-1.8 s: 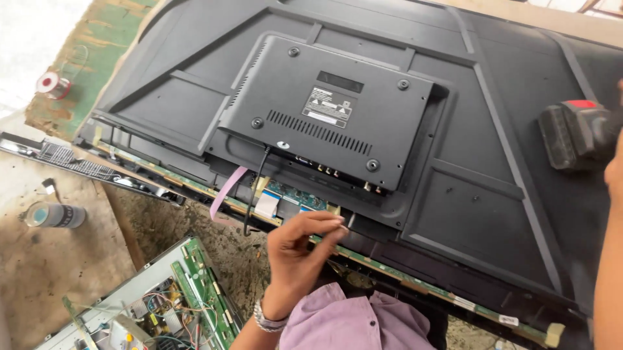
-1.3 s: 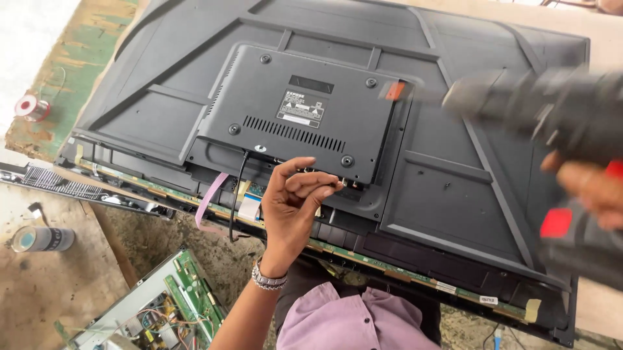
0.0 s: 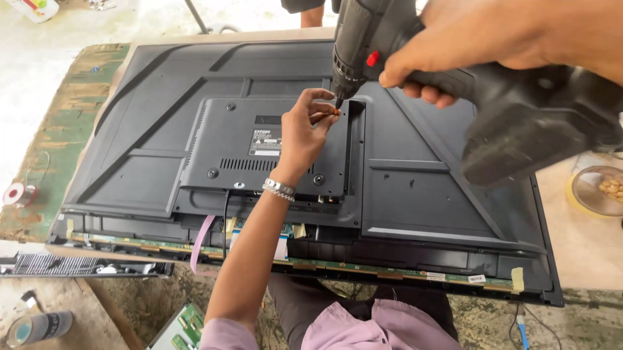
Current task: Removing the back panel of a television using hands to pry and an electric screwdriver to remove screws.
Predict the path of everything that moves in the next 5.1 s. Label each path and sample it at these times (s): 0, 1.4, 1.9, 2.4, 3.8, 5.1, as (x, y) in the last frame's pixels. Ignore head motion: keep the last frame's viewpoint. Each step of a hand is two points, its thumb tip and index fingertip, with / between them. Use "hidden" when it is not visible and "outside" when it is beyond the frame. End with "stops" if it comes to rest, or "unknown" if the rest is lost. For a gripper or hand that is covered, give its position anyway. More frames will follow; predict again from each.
black and red cordless drill: (448, 76) (426, 63) (451, 67) (581, 109) (432, 130) (258, 152)
left hand: (334, 118)/(331, 99) (337, 119)/(341, 103) (337, 122)/(338, 100) (382, 176)/(383, 180) (291, 173)/(291, 150) (231, 187)/(222, 192)
right hand: (386, 82)/(414, 98) (376, 77)/(390, 80) (389, 72)/(424, 82) (520, 126)/(548, 154) (395, 172)/(441, 187) (224, 176)/(249, 178)

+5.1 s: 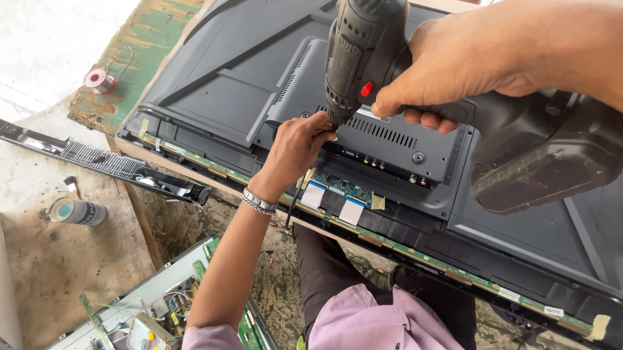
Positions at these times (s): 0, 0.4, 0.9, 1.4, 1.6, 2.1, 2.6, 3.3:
black and red cordless drill: (438, 92) (431, 92) (432, 78) (442, 74) (446, 66) (456, 67) (458, 74) (453, 78)
left hand: (330, 131)/(323, 132) (318, 131)/(326, 115) (326, 128)/(333, 119) (329, 131)/(331, 111) (335, 131)/(330, 105) (332, 120)/(325, 100) (334, 122)/(327, 99) (334, 124)/(334, 111)
right hand: (378, 110)/(412, 118) (386, 108)/(411, 118) (381, 101)/(401, 108) (383, 96)/(413, 104) (390, 85)/(415, 94) (397, 84)/(417, 92) (399, 91)/(419, 95) (395, 94)/(417, 105)

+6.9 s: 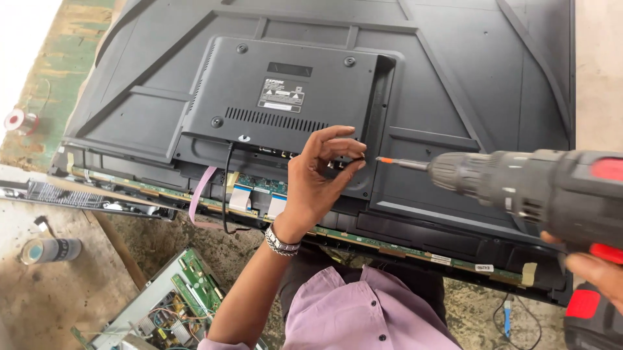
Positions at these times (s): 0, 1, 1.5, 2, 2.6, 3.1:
black and red cordless drill: (565, 204) (521, 134) (413, 96) (266, 107) (260, 104) (270, 93)
left hand: (363, 162)/(351, 132) (324, 150)/(309, 124) (292, 138)/(277, 108) (235, 140)/(226, 124) (235, 139)/(229, 126) (219, 137)/(220, 122)
right hand: (569, 256)/(547, 230) (479, 185)/(469, 186) (368, 140)/(435, 152) (231, 128)/(260, 138) (226, 124)/(253, 133) (237, 113)/(260, 121)

